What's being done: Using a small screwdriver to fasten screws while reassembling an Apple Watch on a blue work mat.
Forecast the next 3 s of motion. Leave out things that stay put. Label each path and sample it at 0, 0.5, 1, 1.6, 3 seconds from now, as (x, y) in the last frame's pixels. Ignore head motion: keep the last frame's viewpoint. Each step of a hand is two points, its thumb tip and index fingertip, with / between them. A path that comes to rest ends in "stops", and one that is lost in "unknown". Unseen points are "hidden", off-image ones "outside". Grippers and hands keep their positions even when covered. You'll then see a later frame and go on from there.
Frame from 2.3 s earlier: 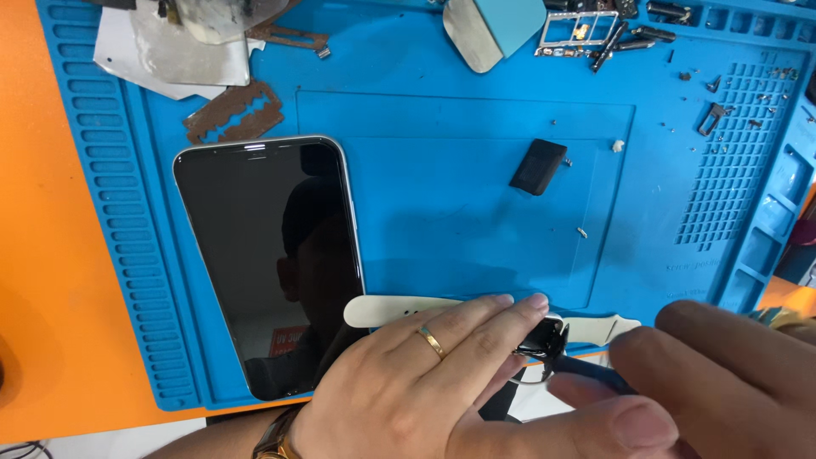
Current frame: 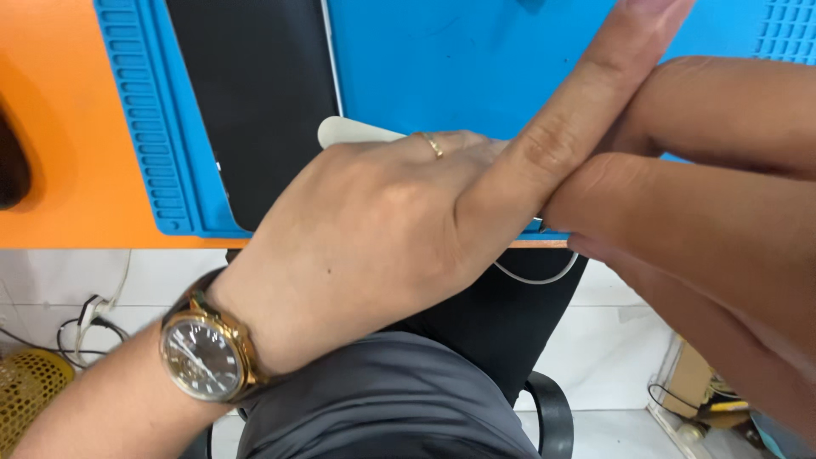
small dark blue screwdriver: hidden hidden (590, 238) (606, 244) (609, 243)
left hand: (450, 157)/(609, 94) (463, 168)/(616, 80) (495, 175)/(581, 67) (501, 162)/(601, 79) (482, 171)/(599, 87)

